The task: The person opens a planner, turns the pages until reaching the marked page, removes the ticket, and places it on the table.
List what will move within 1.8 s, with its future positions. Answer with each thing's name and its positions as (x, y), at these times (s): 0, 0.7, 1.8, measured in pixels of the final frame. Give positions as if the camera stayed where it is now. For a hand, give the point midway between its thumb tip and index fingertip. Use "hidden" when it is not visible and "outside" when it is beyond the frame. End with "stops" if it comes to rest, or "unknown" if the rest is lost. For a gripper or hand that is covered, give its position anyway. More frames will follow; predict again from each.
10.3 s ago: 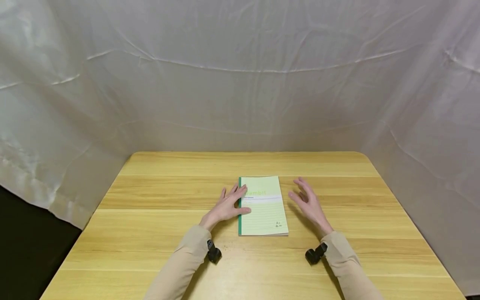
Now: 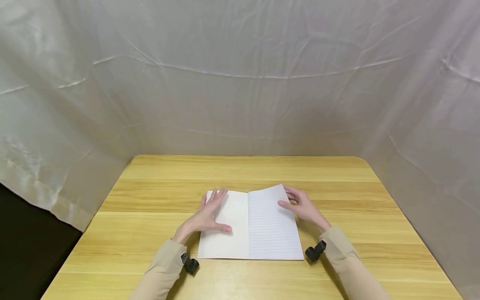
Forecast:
left hand: (230, 209) (230, 203) (230, 189)
right hand: (282, 193) (276, 199) (256, 208)

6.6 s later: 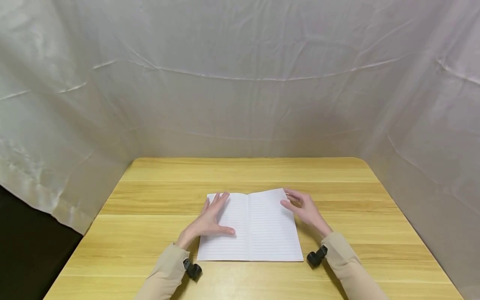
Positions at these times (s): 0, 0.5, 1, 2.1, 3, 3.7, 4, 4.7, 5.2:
left hand: (233, 212) (232, 209) (234, 206) (235, 201) (231, 205) (245, 219) (242, 219) (235, 219) (235, 218)
right hand: (284, 195) (277, 204) (270, 210) (256, 216) (269, 208) (278, 203) stops

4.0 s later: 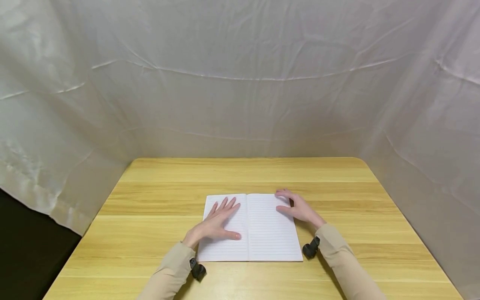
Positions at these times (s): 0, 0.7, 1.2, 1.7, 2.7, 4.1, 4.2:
right hand: (277, 201) (278, 201) (278, 201) (278, 200) (279, 200) (283, 194) (283, 193)

